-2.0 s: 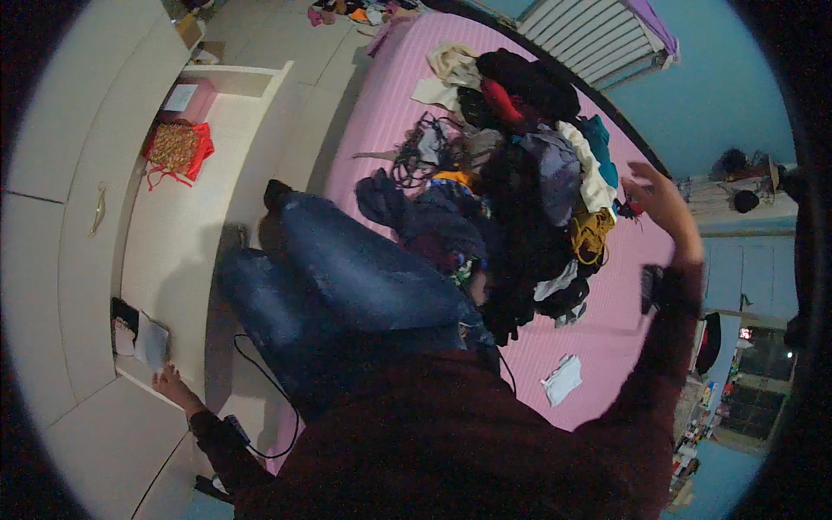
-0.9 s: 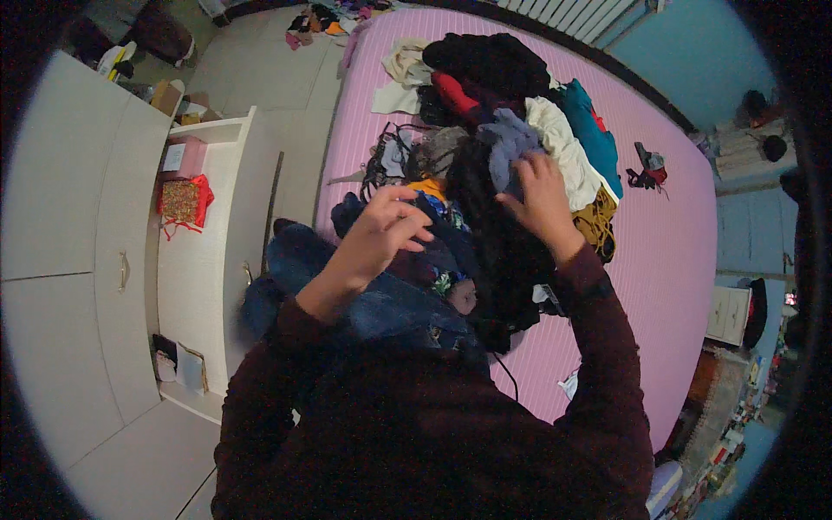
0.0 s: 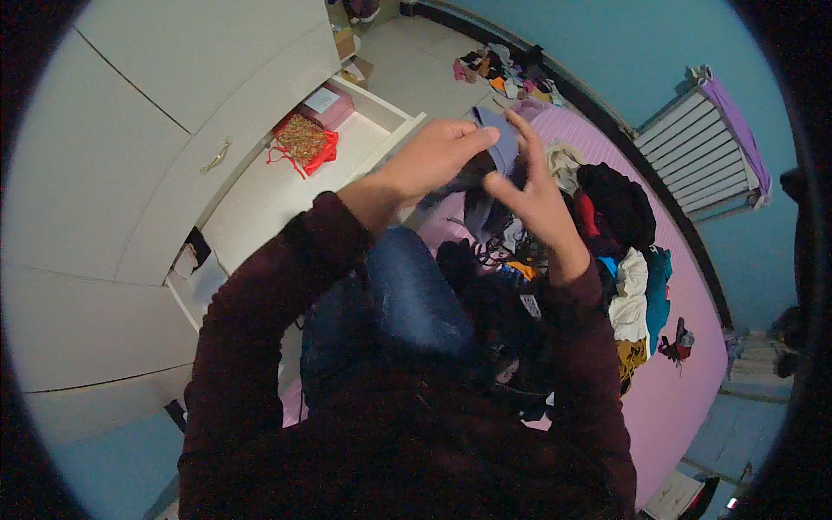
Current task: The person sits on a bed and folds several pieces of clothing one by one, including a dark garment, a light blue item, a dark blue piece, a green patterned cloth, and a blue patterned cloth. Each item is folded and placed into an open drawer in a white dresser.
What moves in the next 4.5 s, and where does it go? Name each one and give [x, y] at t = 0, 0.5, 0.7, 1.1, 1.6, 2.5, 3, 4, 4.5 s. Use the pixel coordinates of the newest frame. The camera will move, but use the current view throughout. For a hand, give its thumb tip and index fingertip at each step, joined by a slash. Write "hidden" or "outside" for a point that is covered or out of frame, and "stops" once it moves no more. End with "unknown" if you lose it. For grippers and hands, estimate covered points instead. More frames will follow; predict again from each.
gray-blue boxer briefs: [489, 146] [371, 94] [353, 64] [375, 53] [380, 28] [386, 36] [393, 297] [395, 302] [384, 277]
left hand: [492, 134]/[494, 161] outside outside outside/[168, 11] outside outside [318, 355]/[305, 359] [322, 369]/[323, 352] [289, 306]/[299, 293]
right hand: [494, 179]/[509, 130] [448, 110]/[447, 37] [382, 100]/[386, 80] [489, 20]/[485, 10] outside outside [508, 351]/[495, 348] [491, 374]/[490, 359] [543, 292]/[524, 284]

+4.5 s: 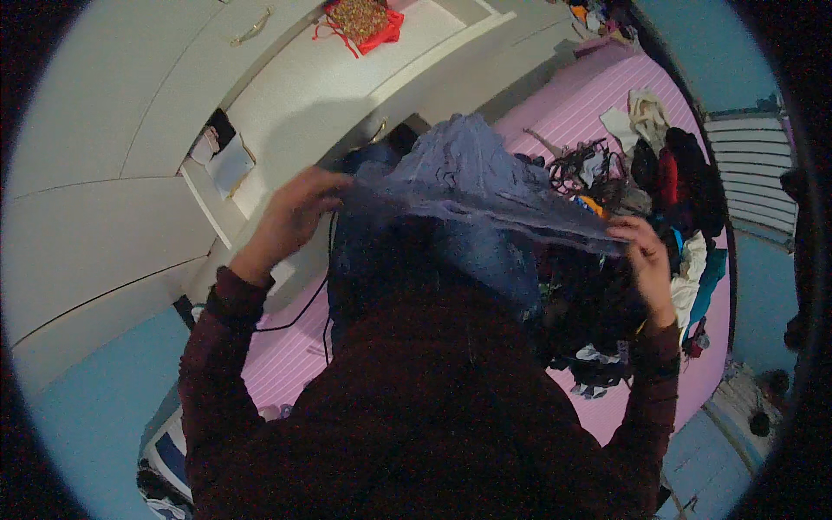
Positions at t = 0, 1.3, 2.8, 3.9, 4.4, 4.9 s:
gray-blue boxer briefs: [464, 182] [126, 414] [553, 75] [536, 41] outside [575, 18]

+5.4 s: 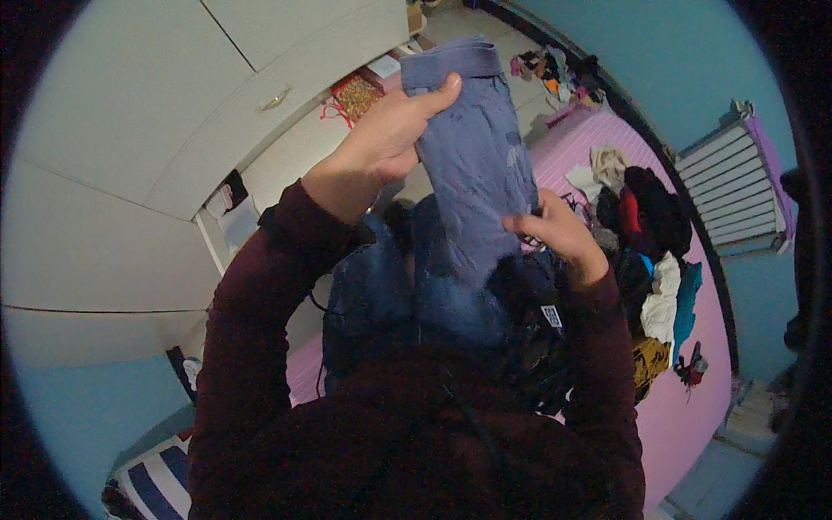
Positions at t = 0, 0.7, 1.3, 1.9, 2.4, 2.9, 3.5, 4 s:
gray-blue boxer briefs: [472, 156] [468, 266] [465, 255] [463, 242] [465, 235] [471, 240] [474, 237] [475, 225]
left hand: [452, 74]/[471, 83] [460, 187]/[462, 191] [451, 327]/[470, 309] [453, 268]/[454, 285] [455, 282]/[461, 257] [455, 253]/[446, 248] [464, 258]/[456, 228] [477, 220]/[457, 210]
right hand: [506, 224]/[497, 209] [513, 340]/[500, 304] [502, 311]/[490, 298] [487, 305]/[479, 281] [494, 275]/[491, 265] [487, 276]/[493, 249] [492, 252]/[488, 255] [500, 242]/[504, 242]

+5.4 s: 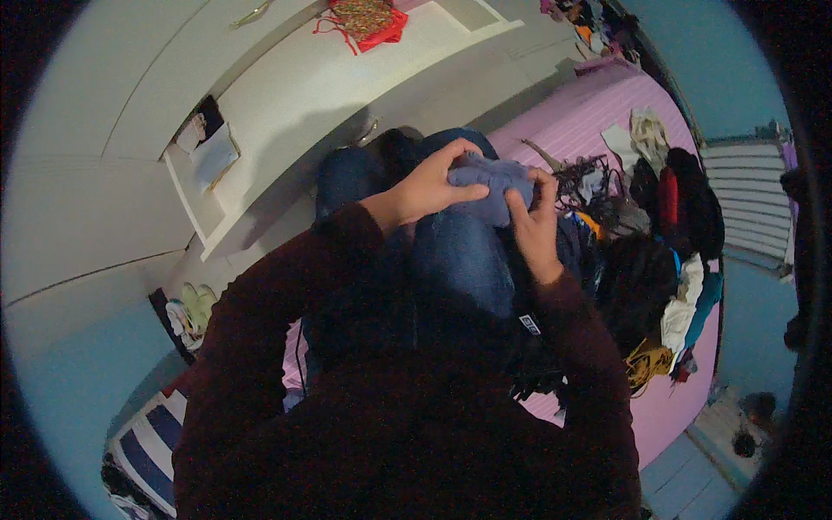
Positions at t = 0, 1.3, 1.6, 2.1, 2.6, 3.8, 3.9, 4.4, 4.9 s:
gray-blue boxer briefs: [494, 186] [225, 190] [241, 190] [261, 190] [282, 179] [277, 161] [272, 172] [304, 145] [275, 195]
left hand: [485, 194]/[482, 166] [239, 201]/[224, 178] [237, 197]/[245, 175] [266, 195]/[261, 175] [290, 175]/[267, 161] [256, 188]/[259, 148] [258, 193]/[263, 154] [258, 178]/[230, 153] [239, 199]/[252, 139]
right hand: [500, 197]/[523, 170] [261, 210]/[256, 179] [279, 198]/[274, 175] [295, 193]/[301, 187] [322, 171]/[317, 174] [316, 203]/[305, 179] [327, 182]/[322, 143] [326, 187]/[332, 140] [302, 182]/[315, 152]

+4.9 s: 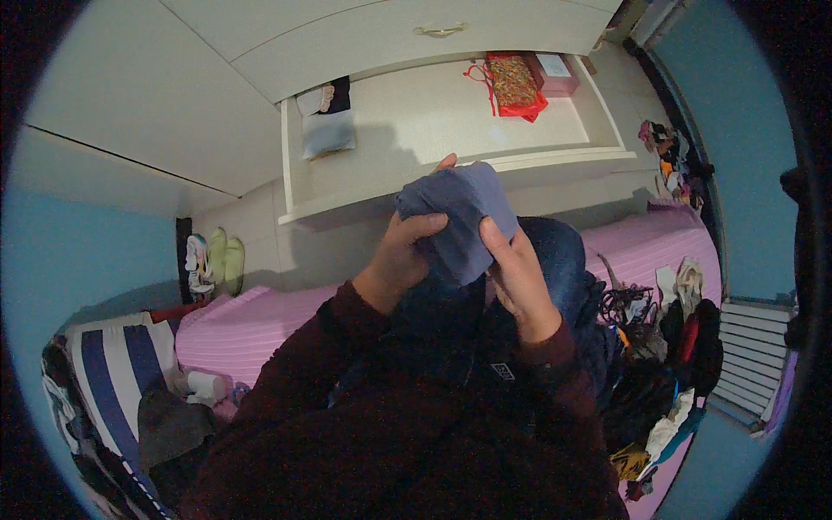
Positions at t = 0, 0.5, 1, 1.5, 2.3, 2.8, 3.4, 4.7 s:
gray-blue boxer briefs: [459, 221] [441, 244] [402, 232] [327, 167] [330, 197] [326, 199] [334, 188] [334, 188]
dark navy boxer briefs: [601, 354] [601, 354] [601, 354] [601, 354] [601, 354] [601, 354] [599, 365] [686, 265]
left hand: [441, 209]/[452, 160] [438, 218]/[438, 199] [392, 206]/[378, 200] [325, 168]/[325, 164] [339, 207]/[343, 184] [328, 207]/[336, 190] [396, 158]/[407, 140] [614, 148]/[603, 138]
right hand: [485, 223]/[487, 200] [466, 231]/[463, 231] [421, 235]/[425, 228] [440, 246]/[448, 223] [473, 257]/[477, 242] [498, 277]/[507, 258] [597, 387]/[614, 389] [769, 327]/[763, 318]

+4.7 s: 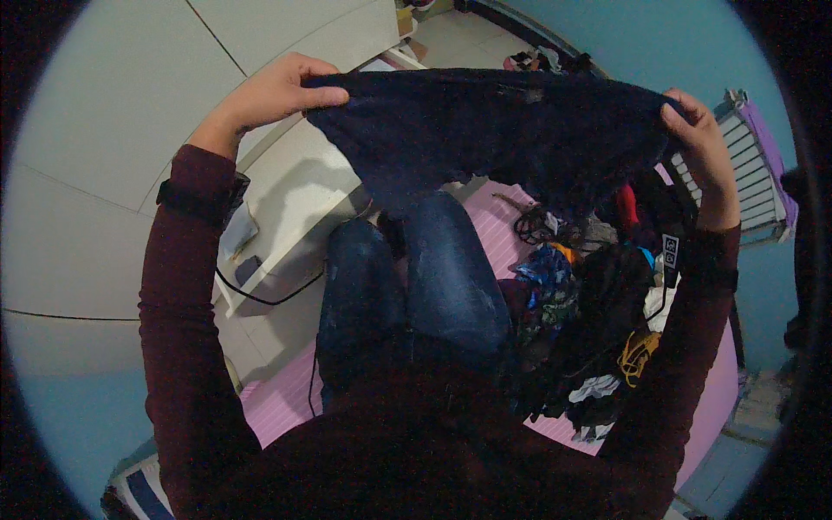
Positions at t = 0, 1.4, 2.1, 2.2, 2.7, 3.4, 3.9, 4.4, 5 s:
dark navy boxer briefs: [487, 130] [417, 138] [436, 122] [435, 123] [406, 167] [430, 84] [415, 148] [460, 179] [488, 99]
left hand: [347, 104]/[344, 103] [397, 74]/[400, 46] [362, 44]/[369, 31] [356, 53]/[361, 35] [446, 54]/outside [423, 36]/[430, 24] [363, 42]/[404, 50] [384, 120]/[411, 121] [433, 173]/[461, 205]
right hand: [660, 104]/[650, 104] [493, 133]/[484, 100] [534, 88]/[523, 84] [538, 98]/[529, 96] [394, 98]/[419, 29] [405, 2]/outside [454, 250]/[441, 232] [534, 248]/[531, 230] [507, 64]/[504, 61]

